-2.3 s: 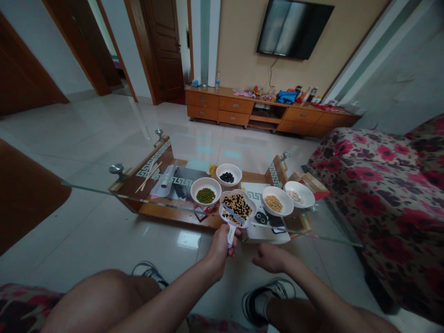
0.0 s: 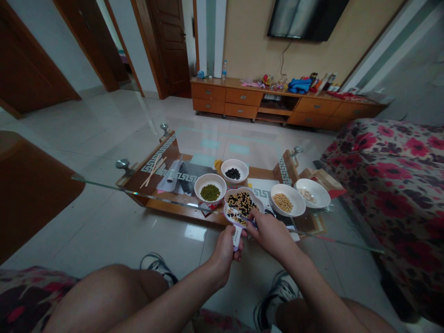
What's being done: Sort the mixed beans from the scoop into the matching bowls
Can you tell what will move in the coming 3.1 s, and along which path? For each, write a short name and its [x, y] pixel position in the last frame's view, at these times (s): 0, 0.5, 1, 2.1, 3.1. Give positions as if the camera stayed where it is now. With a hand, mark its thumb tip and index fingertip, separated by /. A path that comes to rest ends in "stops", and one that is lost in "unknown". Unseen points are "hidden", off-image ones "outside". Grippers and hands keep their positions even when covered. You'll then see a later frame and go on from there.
purple tweezers: [248, 220] [249, 219] [248, 218] [248, 219] [251, 177]
right hand: [248, 222]/[250, 221] [249, 221]/[249, 220] [247, 220]/[247, 219] [248, 220]/[248, 220] [247, 177]/[248, 178]

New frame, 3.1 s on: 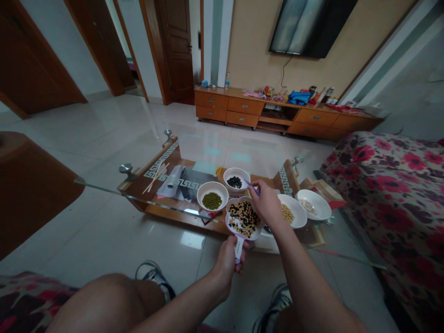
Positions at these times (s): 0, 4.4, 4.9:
purple tweezers: [253, 187] [291, 244] [282, 254]
right hand: [249, 187]/[250, 187] [285, 241]/[287, 236] unknown

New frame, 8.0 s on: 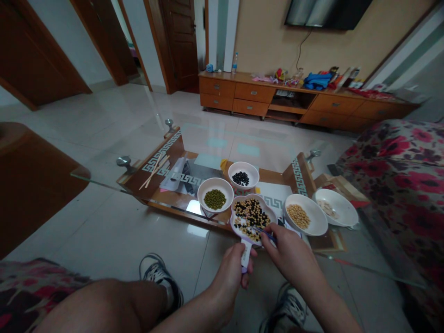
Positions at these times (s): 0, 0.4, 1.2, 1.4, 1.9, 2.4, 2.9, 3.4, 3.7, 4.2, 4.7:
purple tweezers: [264, 232] [262, 232] [258, 230] [258, 230] [279, 221] [321, 217] [263, 213] [234, 204] [233, 203] stops
right hand: [264, 233]/[264, 236] [262, 233]/[261, 235] [259, 233]/[257, 233] [259, 233]/[257, 233] [278, 224]/[276, 222] [319, 219]/[322, 221] [260, 211]/[259, 210] [232, 204]/[229, 205] stops

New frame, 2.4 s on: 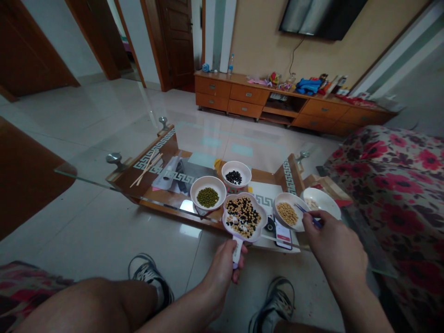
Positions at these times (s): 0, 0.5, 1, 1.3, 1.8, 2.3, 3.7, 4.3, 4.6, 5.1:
purple tweezers: [307, 214] [254, 210] [227, 201] [226, 201] [224, 199] [224, 199] [297, 212] [251, 228] stops
right hand: [305, 215]/[308, 217] [251, 208]/[250, 207] [224, 201]/[222, 203] [223, 200]/[222, 202] [223, 199]/[221, 201] [223, 199]/[220, 202] [294, 211]/[293, 211] [251, 228]/[252, 228] stops

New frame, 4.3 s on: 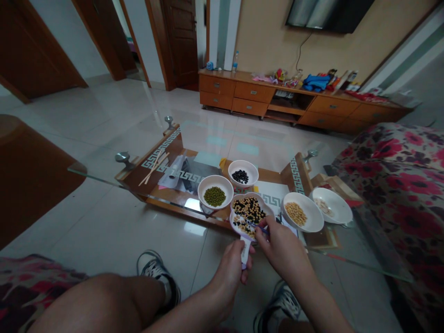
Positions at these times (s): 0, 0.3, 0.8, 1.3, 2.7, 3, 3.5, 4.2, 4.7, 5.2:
purple tweezers: [259, 228] [258, 228] [258, 229] [258, 229] [245, 211] [246, 209] [257, 221] [253, 224] stops
right hand: [259, 228]/[260, 228] [259, 230]/[259, 231] [259, 231]/[260, 232] [259, 231]/[259, 232] [242, 210]/[240, 210] [242, 207]/[239, 204] [255, 221]/[258, 221] [252, 225]/[253, 226] stops

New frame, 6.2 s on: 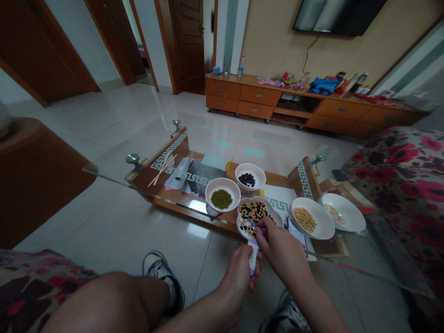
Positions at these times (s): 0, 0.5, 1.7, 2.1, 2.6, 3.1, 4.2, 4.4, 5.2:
purple tweezers: [260, 228] [261, 229] [261, 217] [261, 234] [257, 234] [256, 233] [260, 222] [258, 216] [281, 216]
right hand: [260, 230]/[260, 230] [260, 230]/[261, 231] [258, 217]/[258, 214] [261, 235]/[261, 234] [256, 234]/[256, 234] [255, 234]/[255, 233] [259, 225]/[258, 223] [255, 217]/[254, 214] [279, 216]/[279, 215]

